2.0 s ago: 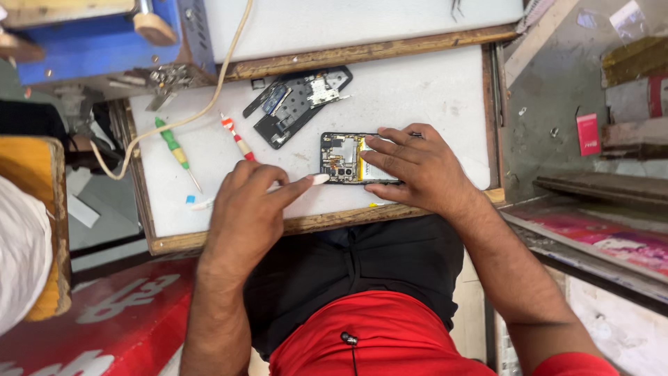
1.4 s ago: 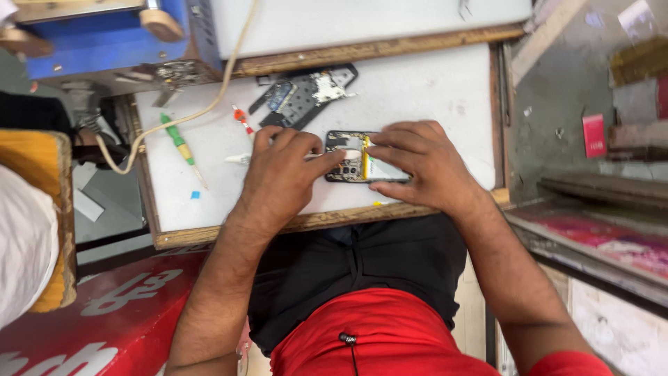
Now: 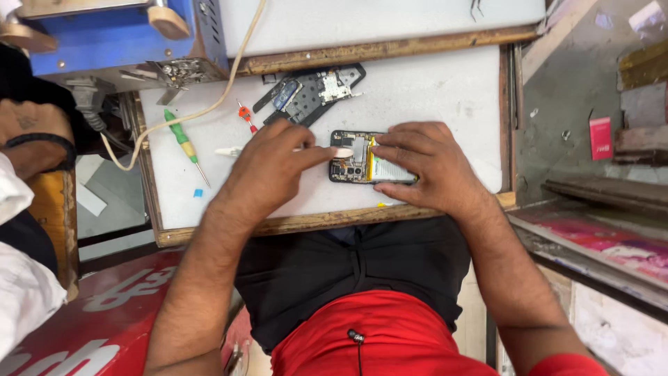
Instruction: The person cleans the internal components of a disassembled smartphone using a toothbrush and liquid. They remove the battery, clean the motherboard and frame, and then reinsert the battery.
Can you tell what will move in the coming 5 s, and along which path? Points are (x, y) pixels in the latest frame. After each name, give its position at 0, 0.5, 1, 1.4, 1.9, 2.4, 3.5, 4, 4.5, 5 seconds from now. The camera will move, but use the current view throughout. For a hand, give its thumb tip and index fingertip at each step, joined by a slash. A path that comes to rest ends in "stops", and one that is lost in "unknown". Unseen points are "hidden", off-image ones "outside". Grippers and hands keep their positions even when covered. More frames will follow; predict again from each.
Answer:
opened smartphone with exposed battery: (382, 158) (376, 164) (364, 167) (363, 157) (359, 166) (365, 176) (362, 184) (363, 183) (362, 178) (372, 165)
white toothbrush: (287, 153) (300, 151) (375, 90) (454, 26) stops
small silver foil shield: (358, 149) (358, 149) (358, 149) (358, 149) (353, 149) (355, 152) (352, 155) (354, 151) (360, 142) (354, 189)
left hand: (305, 156)/(336, 150) (320, 157)/(352, 147) unknown
right hand: (380, 188)/(375, 149) (381, 188)/(376, 149) (395, 143)/(389, 133) (378, 162)/(367, 145) (359, 162)/(355, 145) (363, 164)/(360, 148) (350, 168)/(350, 148) (357, 165)/(349, 152) (361, 133)/(364, 129) (365, 180)/(360, 181)

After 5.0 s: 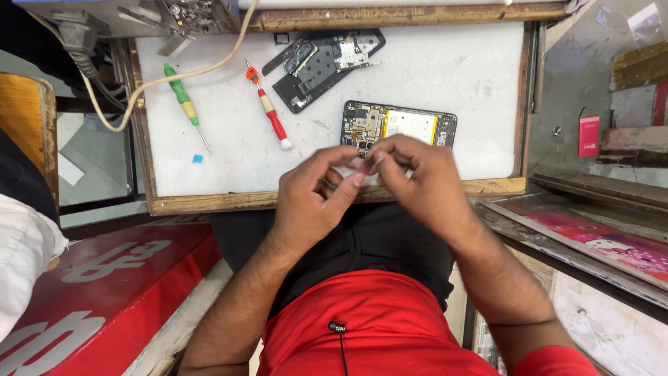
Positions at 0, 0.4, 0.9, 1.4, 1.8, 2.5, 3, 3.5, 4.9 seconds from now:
small silver foil shield: (365, 165) (362, 171) (362, 176) (315, 153) (266, 139) (260, 134) (255, 129) stops
left hand: (354, 176)/(350, 155) (356, 171)/(355, 164) (357, 174)/(355, 167) (306, 154)/(306, 143) (265, 137)/(256, 119) (299, 112)/(294, 77) outside outside outside
right hand: (378, 156)/(372, 157) (365, 172)/(366, 160) (363, 173)/(369, 166) (384, 157)/(382, 137) (488, 9)/outside (446, 46)/outside outside outside outside

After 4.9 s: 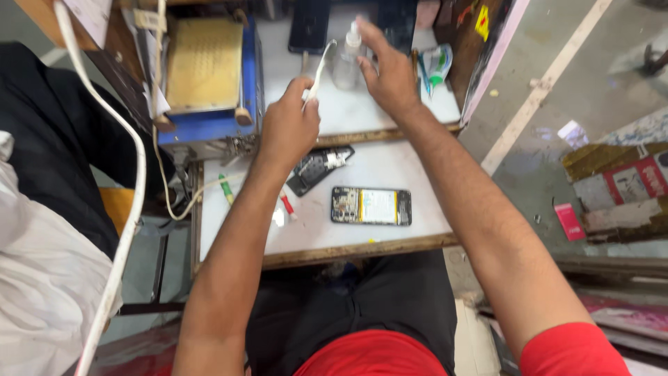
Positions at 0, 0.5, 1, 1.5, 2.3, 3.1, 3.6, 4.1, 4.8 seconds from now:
white toothbrush: (315, 84) (325, 230) (353, 228) (353, 221) (351, 217) (352, 222) (349, 222) (351, 228) (322, 209)
left hand: (314, 103)/(311, 85) (321, 262)/(320, 225) (352, 269)/(352, 227) (356, 271)/(353, 224) (352, 268)/(353, 223) (355, 272)/(351, 227) (354, 270)/(350, 225) (355, 270)/(351, 223) (313, 238)/(318, 222)
right hand: (356, 58)/(361, 17) (382, 236)/(379, 201) (378, 242)/(378, 203) stops

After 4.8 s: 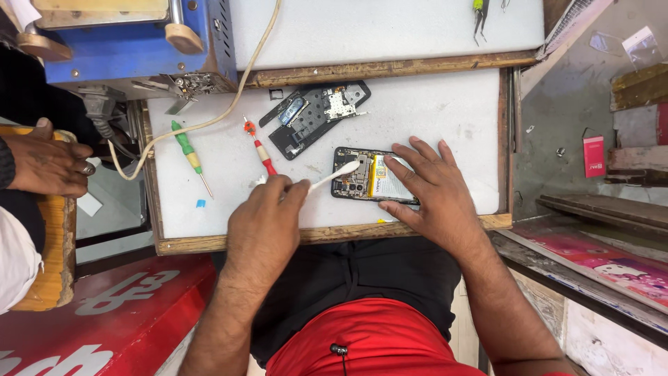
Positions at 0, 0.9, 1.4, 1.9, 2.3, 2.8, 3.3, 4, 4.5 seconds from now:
white toothbrush: (307, 189) (297, 173) (291, 173) (290, 172) (293, 173) (294, 175) (300, 175) (300, 184) (305, 175)
left hand: (295, 205)/(303, 184) (278, 187)/(297, 169) (276, 182)/(295, 167) (276, 184)/(297, 169) (277, 185)/(298, 170) (278, 187)/(297, 171) (285, 183)/(303, 168) (291, 186)/(305, 174) (291, 186)/(306, 169)

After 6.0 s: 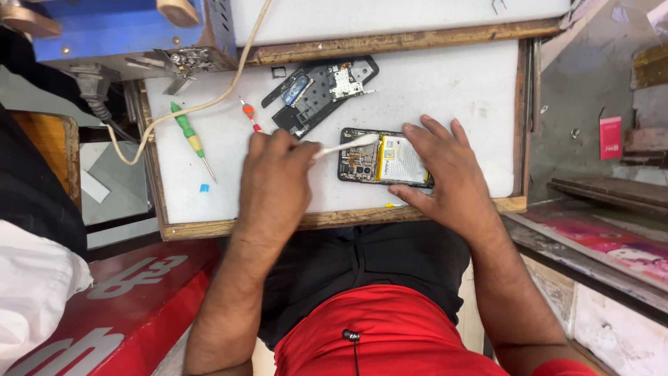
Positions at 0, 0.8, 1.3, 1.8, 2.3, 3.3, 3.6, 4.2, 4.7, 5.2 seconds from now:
opened smartphone with exposed battery: (390, 159) (390, 162) (408, 145) (385, 160) (382, 154) (379, 158) (378, 154) (377, 157) (380, 153) (383, 154)
white toothbrush: (318, 154) (312, 173) (334, 176) (327, 155) (376, 193) (387, 219) (385, 214) (211, 136) (241, 133) (241, 133)
left hand: (306, 163)/(314, 147) (312, 192)/(306, 169) (353, 185)/(343, 153) (338, 173)/(326, 136) (367, 225)/(383, 177) (383, 239)/(391, 188) (382, 237)/(385, 186) (228, 160)/(199, 128) (381, 184)/(383, 161) (402, 190)/(402, 168)
right hand: (397, 190)/(410, 129) (391, 187)/(384, 129) (418, 152)/(415, 132) (461, 153)/(462, 130) (442, 160)/(434, 131) (419, 187)/(441, 153) (418, 191)/(442, 158) (415, 199)/(436, 154) (423, 186)/(426, 154) (430, 182)/(430, 157)

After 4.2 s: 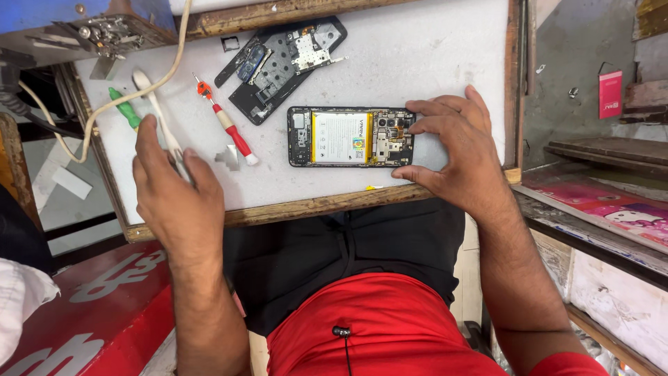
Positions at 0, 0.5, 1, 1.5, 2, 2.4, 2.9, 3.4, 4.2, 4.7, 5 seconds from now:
white toothbrush: (167, 131) (197, 126) stops
left hand: (189, 155)/(150, 123) (354, 167)/(353, 142) (378, 170)/(376, 147) (366, 174)/(370, 162) (366, 182)/(371, 163) (368, 180)/(372, 162) (375, 161)/(376, 139) (374, 154)/(369, 146) (373, 148)/(363, 145) (366, 149)/(363, 136) (353, 173)/(364, 110)
right hand: (396, 178)/(413, 129) (402, 164)/(401, 129) (409, 159)/(407, 132) (409, 153)/(405, 134) (390, 172)/(396, 152) (380, 173)/(395, 150) (407, 151)/(405, 135) (419, 151)/(407, 130) (421, 152)/(408, 130) (423, 154)/(419, 121) (401, 172)/(407, 116)

